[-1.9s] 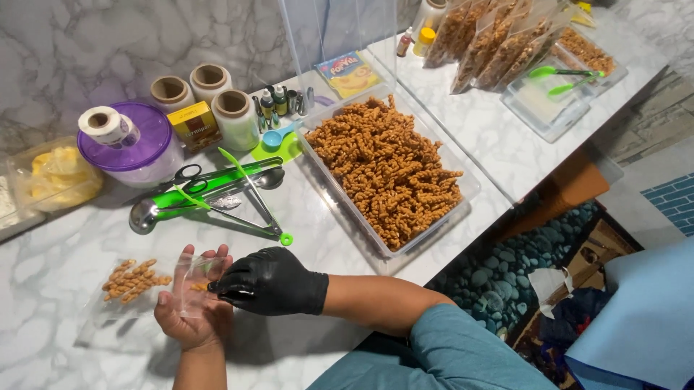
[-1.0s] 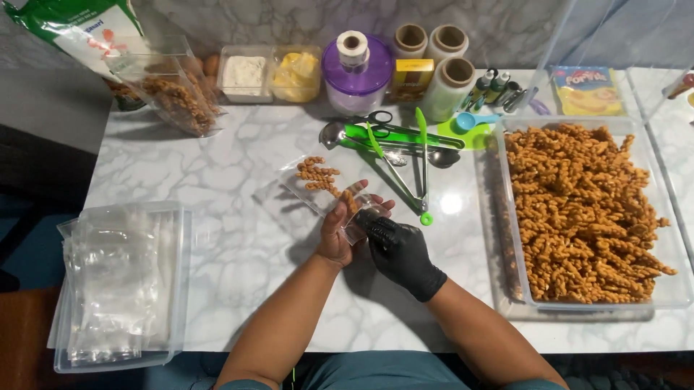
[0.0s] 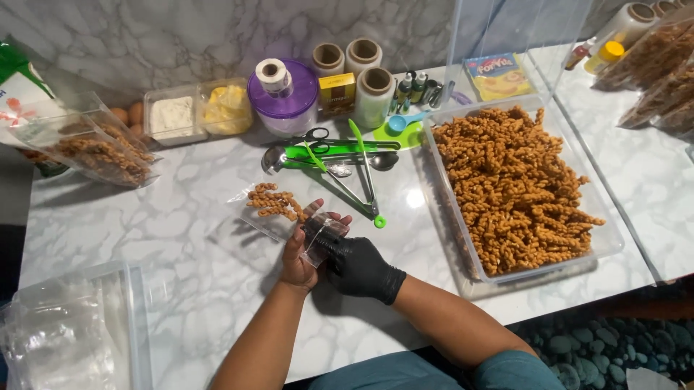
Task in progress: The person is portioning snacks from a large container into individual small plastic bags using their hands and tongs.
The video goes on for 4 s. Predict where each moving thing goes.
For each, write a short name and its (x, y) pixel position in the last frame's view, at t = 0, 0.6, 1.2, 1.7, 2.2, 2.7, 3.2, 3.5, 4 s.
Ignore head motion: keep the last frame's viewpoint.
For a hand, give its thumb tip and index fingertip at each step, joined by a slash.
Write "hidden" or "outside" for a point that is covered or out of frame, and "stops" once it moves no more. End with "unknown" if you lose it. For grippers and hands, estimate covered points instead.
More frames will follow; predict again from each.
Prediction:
small clear plastic bag with snacks: (287, 218) (277, 214) (278, 216) (277, 217) (275, 220) (272, 219) (276, 219) (278, 219) (284, 220)
twisted fried snack stick: hidden hidden hidden (431, 210) (314, 237) (284, 219) (292, 223) (298, 222) (297, 216)
left hand: (298, 233)/(320, 202) (282, 228)/(311, 198) (284, 228)/(311, 200) (287, 231)/(307, 200) (294, 230)/(306, 197) (298, 234)/(308, 196) (301, 234)/(309, 199) (306, 235)/(315, 202) (318, 240)/(323, 203)
right hand: (329, 264)/(316, 242) (436, 217)/(434, 203) (522, 203)/(529, 197) (437, 227)/(440, 210) (328, 241)/(328, 238) (314, 246)/(303, 242) (328, 265)/(302, 247) (325, 263)/(307, 243) (319, 257)/(317, 249)

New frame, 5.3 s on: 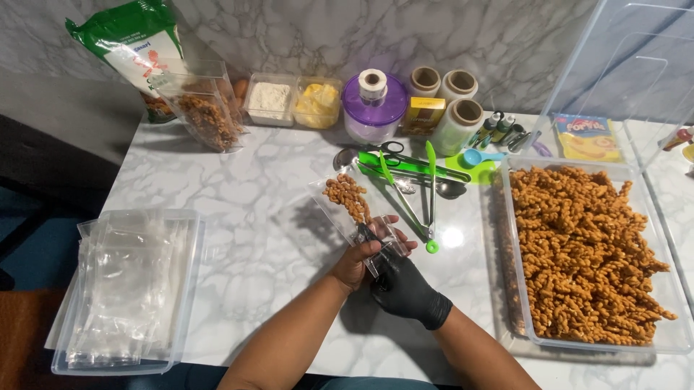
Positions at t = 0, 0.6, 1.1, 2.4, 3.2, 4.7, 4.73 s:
small clear plastic bag with snacks: (356, 217) (359, 213) (347, 210) (337, 213) (333, 214) (337, 212) (338, 213)
twisted fried snack stick: hidden hidden hidden hidden (376, 237) (357, 217) (358, 218)
left hand: (378, 243)/(397, 219) (380, 244)/(399, 221) (358, 233)/(386, 212) (346, 228)/(374, 206) (348, 225)/(371, 203) (361, 229)/(380, 209) (362, 230)/(382, 210)
right hand: (366, 276)/(367, 263) (372, 271)/(378, 263) (388, 285)/(382, 253) (568, 228)/(579, 236) (391, 252)/(391, 244) (382, 267)/(369, 239) (380, 268)/(369, 239)

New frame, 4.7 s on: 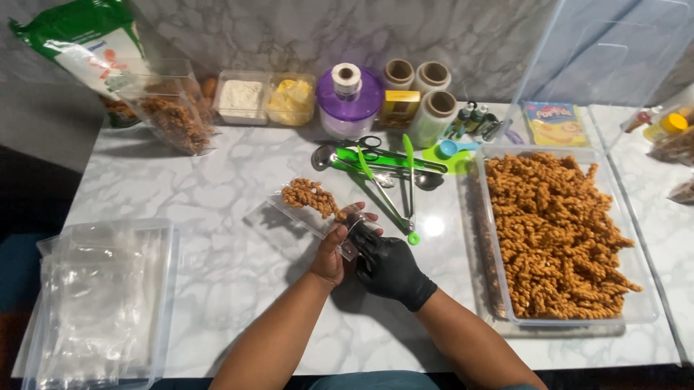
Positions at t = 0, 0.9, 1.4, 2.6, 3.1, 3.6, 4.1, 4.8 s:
twisted fried snack stick: (339, 214) (330, 211) (330, 211) (324, 209) (323, 210) hidden hidden hidden
twisted fried snack stick: hidden hidden hidden (354, 234) (350, 229) (326, 213) stops
left hand: (344, 227)/(362, 205) (329, 224)/(355, 203) (330, 223)/(355, 203) (328, 227)/(349, 202) (337, 224)/(347, 199) (348, 233)/(360, 205) (344, 234)/(364, 208) (347, 233)/(366, 208)
right hand: (364, 263)/(351, 235) (552, 244)/(556, 231) (552, 246)/(555, 233) (364, 237)/(366, 221) (356, 232)/(351, 223) (352, 251)/(342, 253) (356, 271)/(337, 241) (346, 265)/(336, 238)

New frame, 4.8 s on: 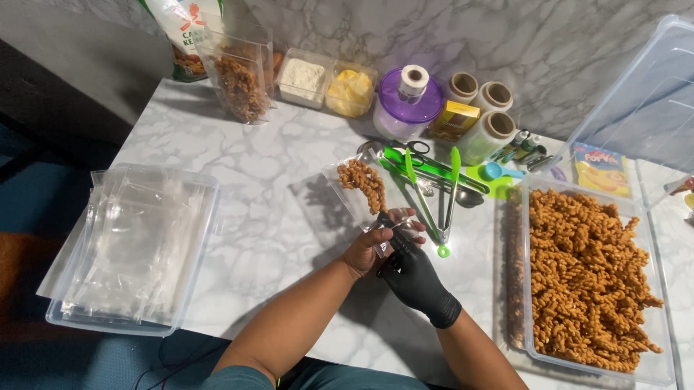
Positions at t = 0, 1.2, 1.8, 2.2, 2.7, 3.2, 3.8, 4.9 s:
left hand: (391, 230)/(412, 210) (352, 200)/(378, 183) (367, 212)/(370, 195) (357, 218)/(393, 186) (371, 219)/(399, 198) (392, 239)/(404, 204) (388, 237)/(402, 204) (383, 231)/(405, 206)
right hand: (380, 261)/(375, 233) (402, 244)/(388, 246) (387, 253)/(394, 234) (378, 266)/(383, 239) (386, 259)/(393, 234) (380, 259)/(391, 257) (374, 271)/(383, 250) (380, 276)/(389, 260)

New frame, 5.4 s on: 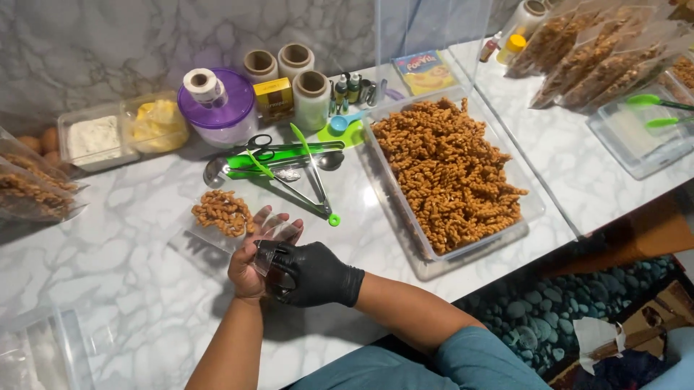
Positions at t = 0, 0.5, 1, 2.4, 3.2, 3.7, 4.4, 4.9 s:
right hand: (273, 291)/(267, 260) (323, 264)/(317, 239) (464, 212)/(472, 199) (279, 242)/(277, 238) (280, 277)/(260, 240) (290, 264)/(271, 252) (285, 262)/(253, 248) (281, 270)/(267, 266)

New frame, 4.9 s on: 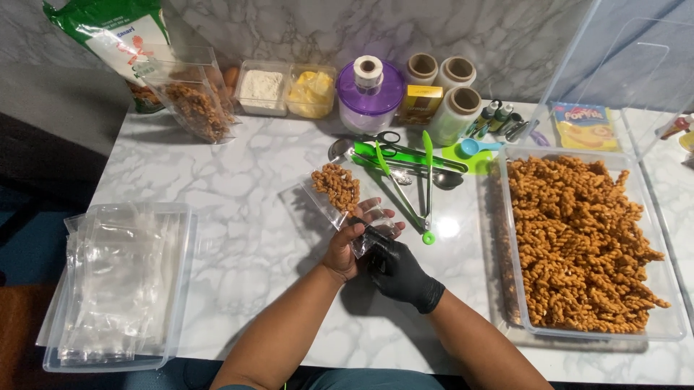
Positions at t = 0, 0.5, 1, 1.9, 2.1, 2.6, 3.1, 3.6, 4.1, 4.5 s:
twisted fried snack stick: hidden hidden hidden hidden hidden hidden hidden (512, 240) (364, 234) (385, 237)
left hand: (361, 226)/(377, 200) (358, 226)/(375, 201) (348, 225)/(369, 198) (349, 223)/(369, 197) (350, 222)/(369, 196) (350, 223)/(369, 196) (350, 224)/(369, 198) (351, 222)/(367, 201) (328, 207)/(357, 193) (329, 206)/(358, 193)
right hand: (370, 262)/(361, 253) (368, 271)/(364, 256) (553, 272)/(573, 262) (531, 261)/(533, 237) (533, 252)/(539, 238) (530, 244)/(531, 238) (522, 248)/(530, 235) (528, 237)/(533, 231) (371, 230)/(379, 219) (389, 239)/(397, 236)

